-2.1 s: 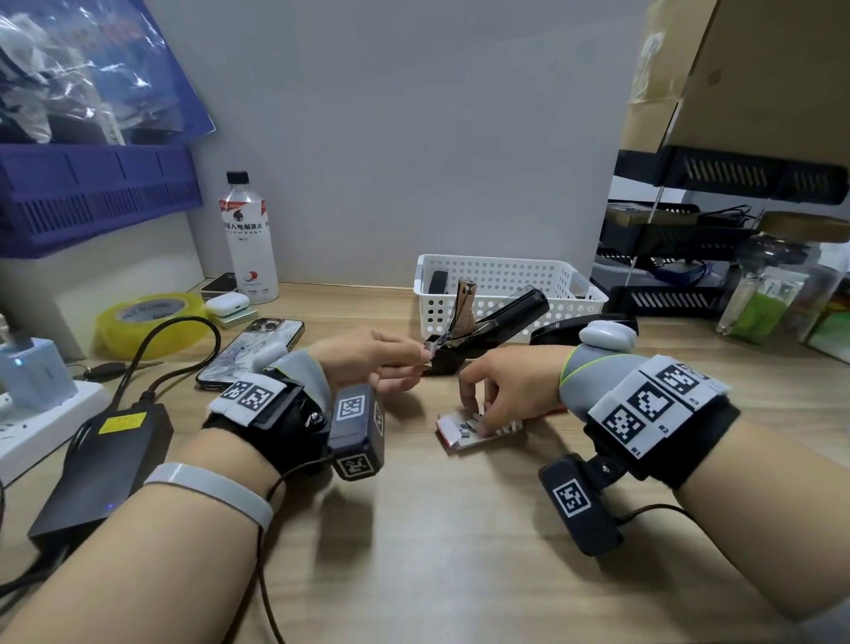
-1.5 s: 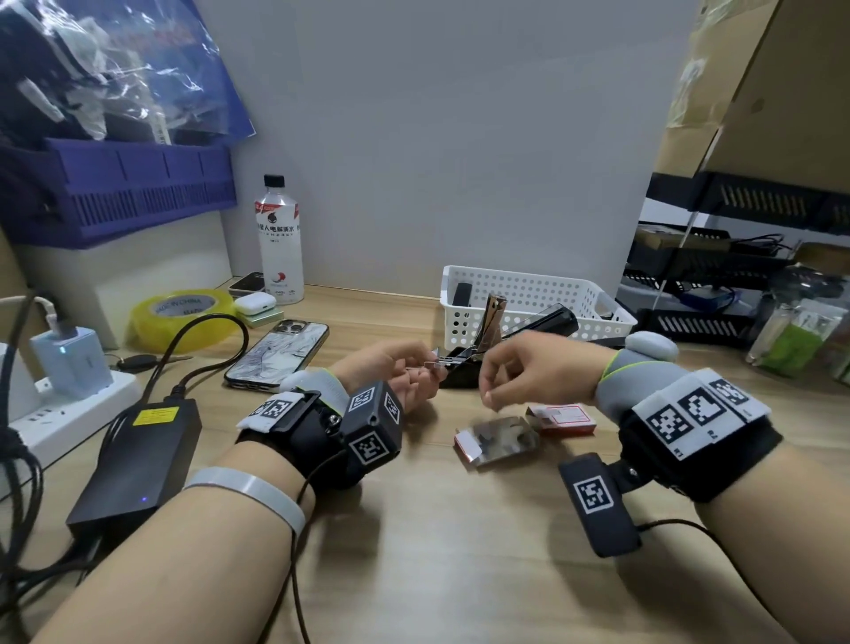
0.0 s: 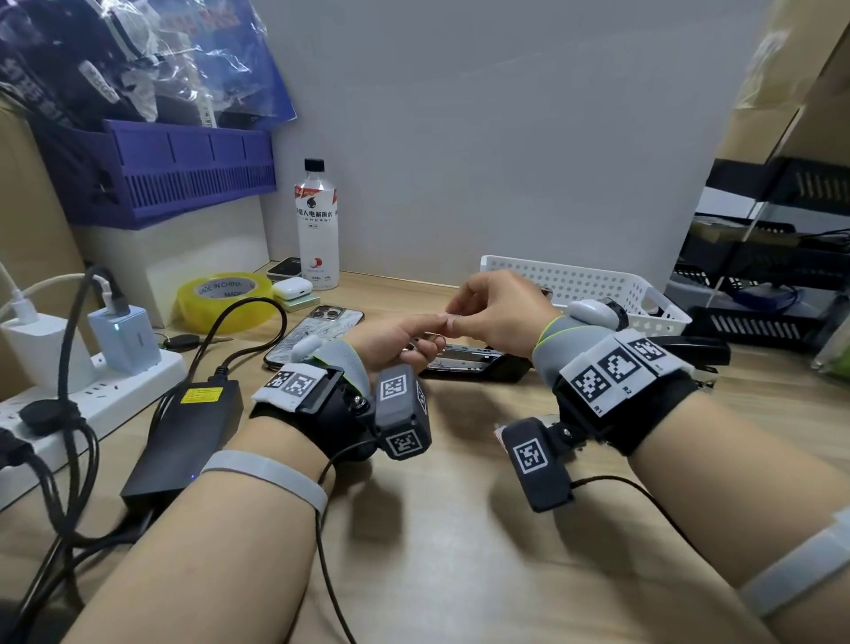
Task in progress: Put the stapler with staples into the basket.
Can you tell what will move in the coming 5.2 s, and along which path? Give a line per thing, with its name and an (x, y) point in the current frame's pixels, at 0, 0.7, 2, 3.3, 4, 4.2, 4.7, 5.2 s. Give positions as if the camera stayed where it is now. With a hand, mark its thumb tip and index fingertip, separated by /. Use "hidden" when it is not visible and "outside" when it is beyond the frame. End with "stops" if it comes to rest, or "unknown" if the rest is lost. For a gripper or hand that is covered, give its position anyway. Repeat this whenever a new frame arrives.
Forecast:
bunch of silver staple strips: (442, 321) (437, 344) (421, 316) (447, 347) stops
left hand: (447, 320)/(450, 332) (404, 329)/(400, 332) (423, 294)/(428, 315) (416, 337)/(432, 333) (430, 340)/(438, 344) stops
right hand: (443, 322)/(450, 317) (436, 346)/(438, 341) (429, 313)/(426, 309) (457, 345)/(458, 343) (458, 345)/(457, 344) (457, 345)/(457, 344) (475, 333)/(454, 340) (483, 323)/(447, 336)

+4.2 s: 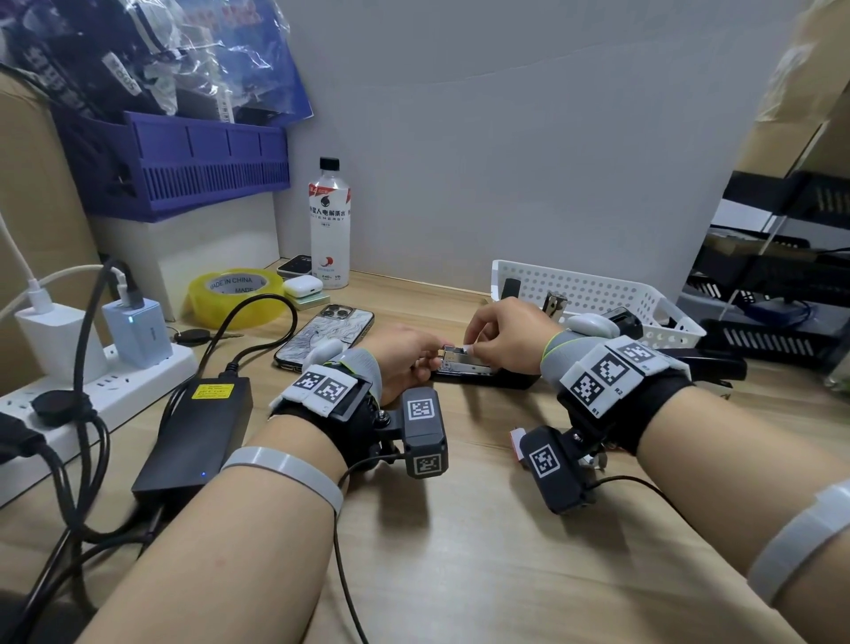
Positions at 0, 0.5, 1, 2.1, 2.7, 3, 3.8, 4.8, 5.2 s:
bunch of silver staple strips: (457, 351) (459, 352) (459, 352) (415, 338) (431, 324) (453, 317) (481, 348) stops
left hand: (440, 344)/(449, 349) (444, 344)/(452, 349) (443, 344)/(449, 350) (412, 284)/(445, 311) (440, 294)/(463, 308) (451, 318)/(465, 315) (448, 336)/(448, 333) (447, 335)/(449, 336) (458, 331)/(457, 328)
right hand: (469, 349)/(468, 348) (487, 338)/(466, 345) (497, 329)/(460, 340) (454, 328)/(440, 325) (445, 329)/(441, 323) (457, 316)/(453, 316) (489, 341)/(477, 343) (500, 334)/(474, 346) (494, 321)/(472, 322)

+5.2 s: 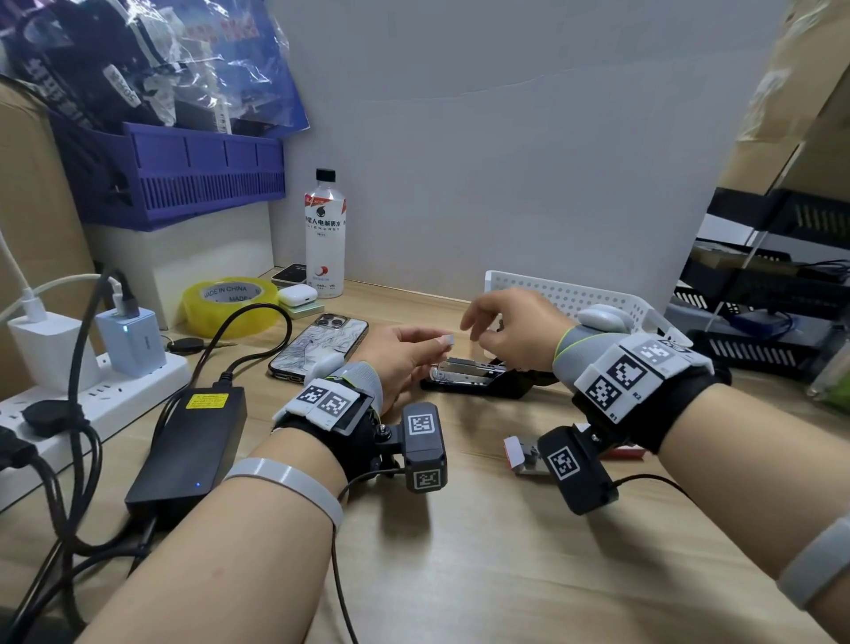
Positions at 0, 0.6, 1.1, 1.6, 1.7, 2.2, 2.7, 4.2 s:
left hand: (452, 340)/(451, 338) (466, 345)/(456, 333) (454, 363)/(453, 356) (454, 362)/(454, 356) (454, 362)/(454, 357) (453, 363)/(455, 357) (453, 363)/(454, 358) (442, 332)/(447, 337)
right hand: (488, 331)/(466, 332) (468, 346)/(466, 345) (497, 356)/(482, 364) (494, 359)/(485, 365) (494, 360)/(484, 368) (510, 348)/(479, 363) (524, 344)/(493, 354) (468, 356)/(445, 332)

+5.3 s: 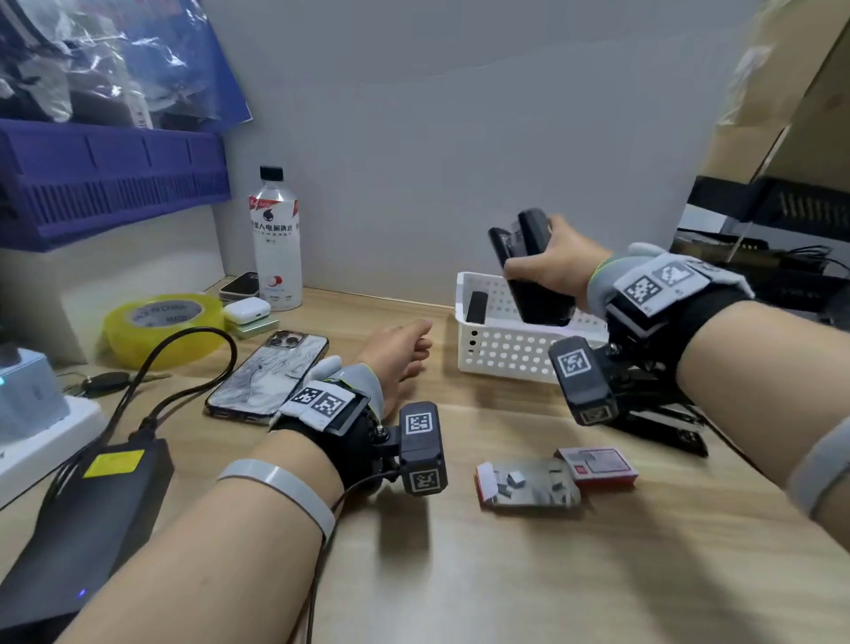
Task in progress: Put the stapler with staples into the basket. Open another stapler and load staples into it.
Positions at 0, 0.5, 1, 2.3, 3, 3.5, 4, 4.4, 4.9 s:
black flip-top stapler: (534, 270) (510, 313) (514, 306) (525, 307) stops
black curved stapler with sliding magazine: (660, 425) (660, 425) (660, 425) (598, 393) (568, 389) (559, 389) (569, 372) stops
bunch of silver staple strips: (521, 483) (521, 483) (521, 483) (521, 483) (521, 483) (521, 483) (521, 483) (542, 493) (533, 461)
left hand: (431, 321)/(432, 334) (467, 317)/(459, 309) (485, 355)/(475, 367) (548, 397)/(540, 385) (528, 402)/(535, 375) (554, 377)/(537, 369) (617, 543)/(611, 518) (598, 539)/(602, 521) (594, 489)/(590, 479)
right hand: (500, 271)/(533, 242) (483, 301)/(493, 309) (513, 292)/(520, 306) (639, 374)/(631, 373) (653, 415)/(643, 408) (670, 408)/(664, 403) (642, 518)/(634, 513) (651, 548)/(633, 522) (630, 500)/(624, 492)

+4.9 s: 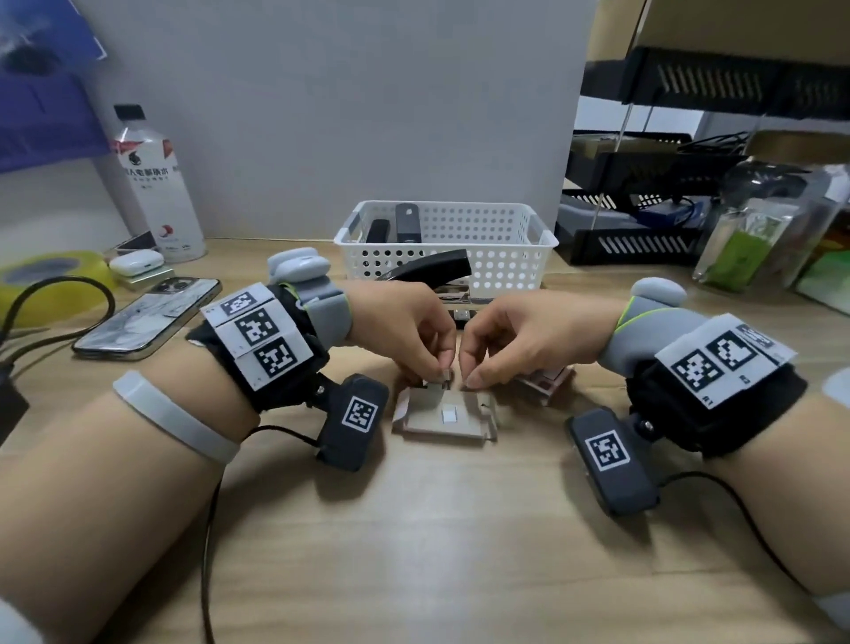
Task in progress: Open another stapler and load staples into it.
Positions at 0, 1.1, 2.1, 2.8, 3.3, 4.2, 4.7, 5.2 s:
bunch of silver staple strips: (448, 378) (446, 340) (450, 335) (462, 325) (464, 330) stops
left hand: (443, 379)/(440, 371) (449, 325)/(445, 321) (450, 318)/(444, 312) (462, 310)/(458, 307) (465, 314)/(454, 312) stops
right hand: (469, 383)/(468, 378) (513, 296)/(526, 291) (525, 277)/(515, 299) (466, 321)/(473, 313) (475, 312)/(484, 303) (510, 298)/(510, 293) (505, 304)/(507, 300) (518, 284)/(504, 303)

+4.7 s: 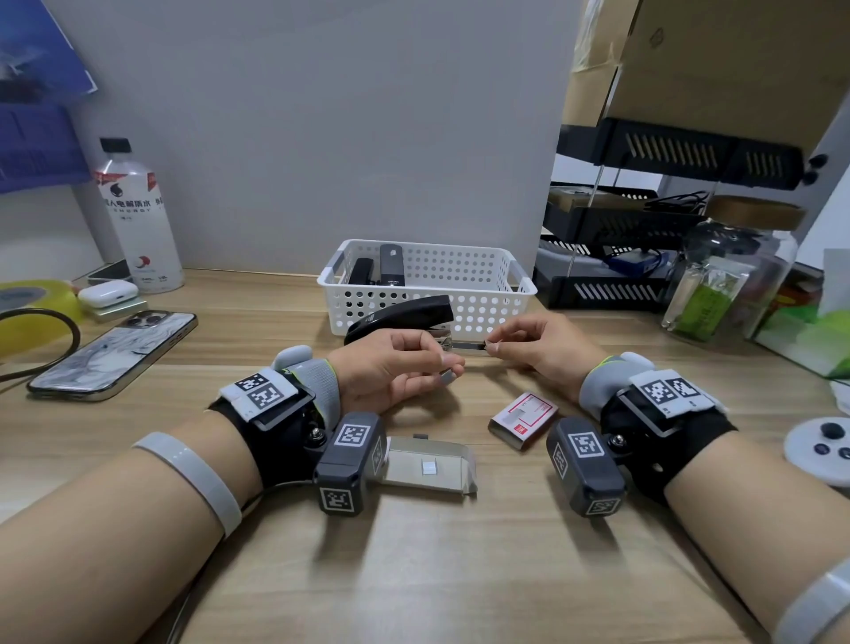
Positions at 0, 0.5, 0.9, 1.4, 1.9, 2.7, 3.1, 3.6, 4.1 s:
bunch of silver staple strips: (448, 374) (446, 375) (421, 391) (407, 382) (426, 384) (440, 379) stops
short silver staple strip: (420, 436) (420, 436) (420, 436) (421, 433) (464, 353) (459, 351) (501, 323) (475, 343) (471, 346)
left hand: (450, 365)/(444, 360) (448, 364)/(442, 359) (427, 381)/(419, 372) (411, 369)/(406, 363) (430, 371)/(422, 364) (440, 370)/(431, 363) stops
right hand: (486, 349)/(488, 345) (499, 329)/(485, 348) (450, 384)/(443, 384) (417, 432)/(416, 426) (466, 354)/(463, 348) (467, 350)/(462, 346) (495, 326)/(509, 324) (474, 346)/(482, 339) (470, 347)/(477, 344)

